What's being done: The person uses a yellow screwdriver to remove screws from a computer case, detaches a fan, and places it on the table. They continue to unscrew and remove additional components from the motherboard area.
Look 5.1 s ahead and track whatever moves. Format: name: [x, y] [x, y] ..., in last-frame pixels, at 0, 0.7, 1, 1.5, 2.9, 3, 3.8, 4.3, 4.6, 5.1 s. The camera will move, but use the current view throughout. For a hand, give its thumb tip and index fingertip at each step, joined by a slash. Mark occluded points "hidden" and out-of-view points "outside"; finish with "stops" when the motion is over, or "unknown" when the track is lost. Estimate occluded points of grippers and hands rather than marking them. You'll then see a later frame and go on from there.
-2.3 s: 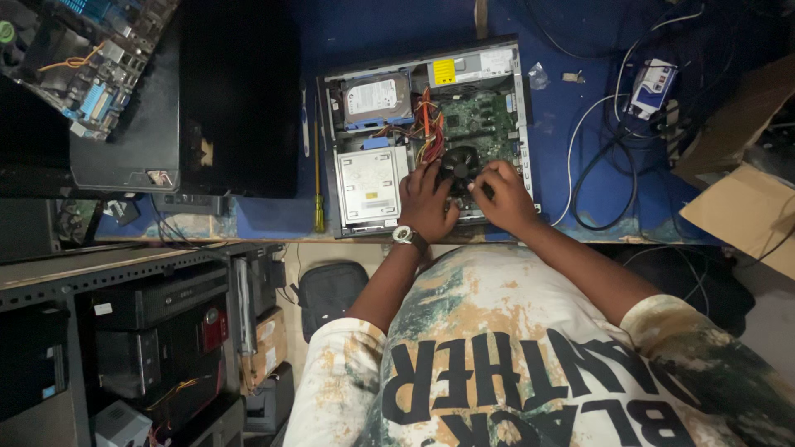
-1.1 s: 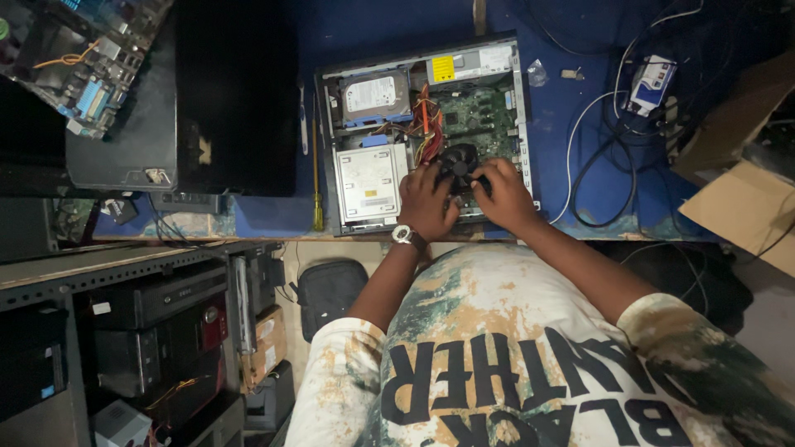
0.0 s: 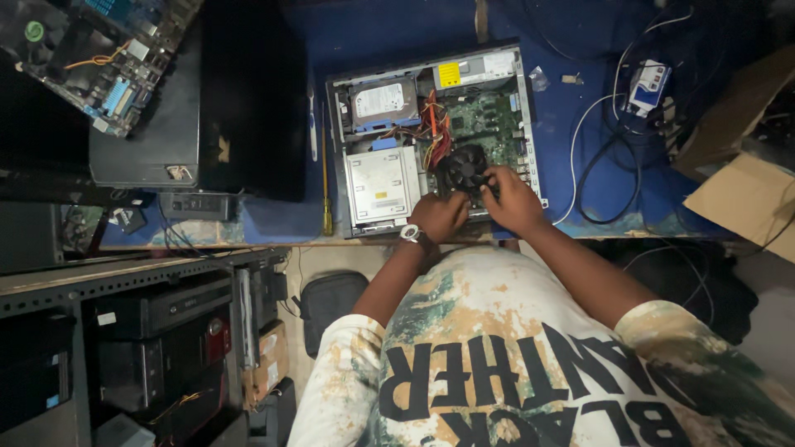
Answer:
yellow screwdriver: [327, 195] [327, 195] [325, 197] [313, 193] [480, 179] [496, 178] [518, 185] [513, 186] [510, 185] [495, 189]
left hand: [474, 203]/[470, 195] [350, 206]/[348, 200] [332, 210]/[315, 200] [313, 216]/[314, 209] [486, 209]/[475, 179] [506, 200]/[498, 171] [529, 201]/[523, 176] [523, 202]/[519, 175] [523, 200]/[519, 170] [512, 195]/[488, 186]
right hand: [484, 187]/[488, 171] [487, 196]/[492, 187] [497, 189]/[499, 187] [496, 181]/[498, 179] [494, 213]/[475, 188] [498, 217]/[484, 186] [501, 207]/[488, 191] [494, 205]/[485, 187] [491, 209]/[480, 192] [496, 207]/[474, 187]

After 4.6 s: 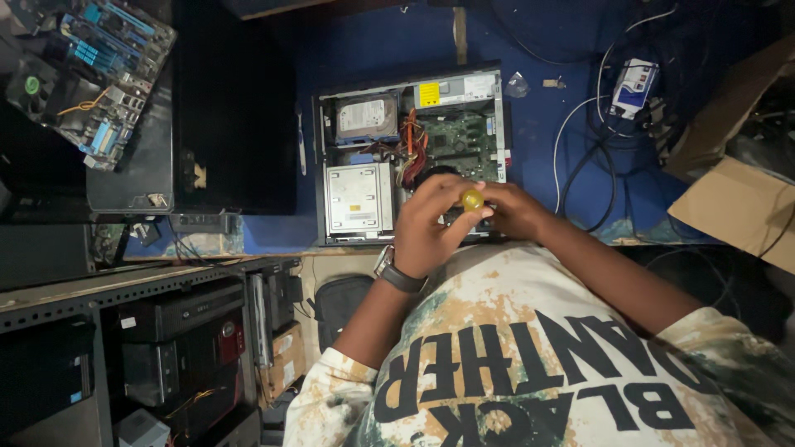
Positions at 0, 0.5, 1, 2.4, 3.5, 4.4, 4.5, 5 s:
yellow screwdriver: [471, 200] [456, 205] [454, 199] [439, 219] [445, 218] [444, 222] [450, 223] [444, 210]
left hand: [485, 214]/[478, 185] [479, 208]/[455, 199] [458, 208]/[449, 191] [464, 233]/[450, 210] [458, 230]/[459, 212] [459, 226]/[451, 225] [458, 220]/[456, 217] [454, 217]/[452, 208]
right hand: [481, 216]/[468, 200] [482, 215]/[458, 196] [454, 208]/[438, 181] [444, 248]/[474, 242] [430, 224]/[448, 237] [438, 244]/[442, 214] [428, 230]/[439, 224] [444, 194]/[438, 211]

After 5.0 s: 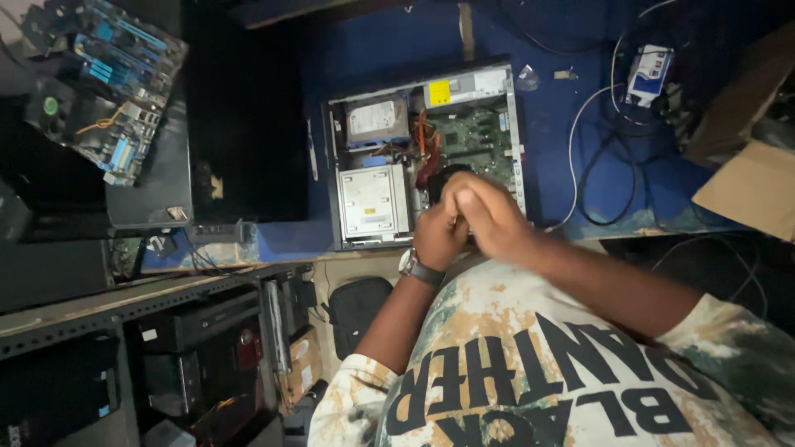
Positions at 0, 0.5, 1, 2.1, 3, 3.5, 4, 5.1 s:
yellow screwdriver: [461, 209] [486, 199] [512, 202] [493, 186] [520, 194] [519, 196] [520, 191] [493, 184]
left hand: [469, 215]/[466, 206] [483, 219]/[490, 207] [494, 207]/[487, 191] [485, 199]/[489, 190] [500, 204]/[494, 201] [495, 207]/[493, 203] [503, 203]/[498, 195] [492, 201]/[501, 191]
right hand: [463, 193]/[456, 210] [483, 179]/[519, 211] [490, 197]/[493, 210] [494, 157]/[481, 186] [535, 189]/[513, 183] [514, 179]/[523, 214] [530, 187]/[508, 182] [481, 161]/[498, 196]

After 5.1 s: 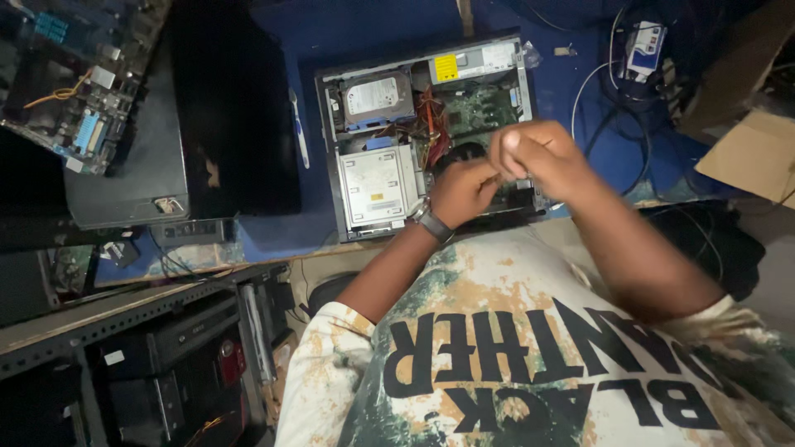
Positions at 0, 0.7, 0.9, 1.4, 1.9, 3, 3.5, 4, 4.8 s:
yellow screwdriver: [509, 161] [520, 156] [527, 159] [526, 151] [518, 152] [493, 162] [489, 162] [470, 164] [463, 170]
left hand: [501, 181]/[509, 170] [507, 172]/[504, 155] [504, 179]/[507, 156] [506, 177]/[503, 149] [498, 173]/[498, 151] [470, 185]/[474, 175] [469, 185]/[468, 178] [456, 185]/[454, 167] [466, 183]/[468, 175]
right hand: [509, 135]/[523, 171] [526, 131]/[517, 149] [506, 166]/[520, 156] [509, 161]/[537, 139] [496, 156]/[508, 148] [468, 156]/[474, 174] [463, 159]/[470, 176] [447, 183]/[459, 161] [457, 150]/[500, 172]

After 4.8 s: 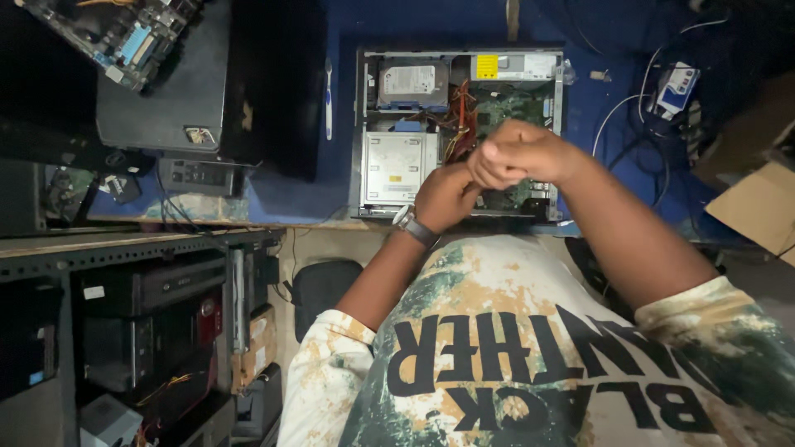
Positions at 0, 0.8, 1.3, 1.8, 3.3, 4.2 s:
right hand: [489, 143]/[523, 174] [489, 125]/[494, 173] [492, 159]/[524, 187] [463, 180]/[480, 177] [498, 176]/[484, 190] [484, 146]/[498, 183]

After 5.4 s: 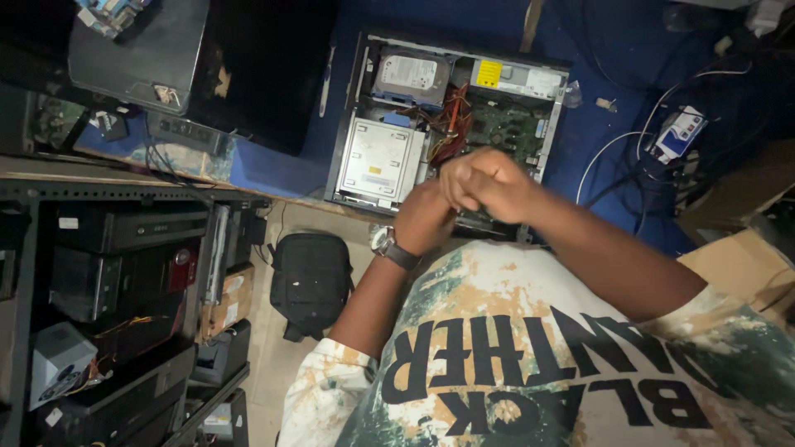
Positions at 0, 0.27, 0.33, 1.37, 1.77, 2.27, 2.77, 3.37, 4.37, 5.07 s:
yellow screwdriver: [462, 186] [470, 189] [474, 194] [477, 171] [472, 181] [491, 178] [494, 185] [494, 142] [521, 139] [504, 144]
left hand: [457, 207]/[462, 198] [458, 200]/[458, 191] [460, 202]/[464, 189] [464, 192]/[465, 174] [464, 198]/[470, 191] [476, 197]/[478, 190] [469, 198]/[480, 186] [477, 157]/[488, 142] [499, 152]/[513, 140] [485, 155]/[493, 152]
right hand: [459, 168]/[473, 201] [446, 208]/[456, 184] [449, 192]/[461, 201] [453, 178]/[464, 170] [459, 161]/[482, 197] [502, 138]/[501, 191] [513, 150]/[486, 196] [509, 108]/[499, 163] [574, 84]/[550, 154] [551, 97]/[532, 159]

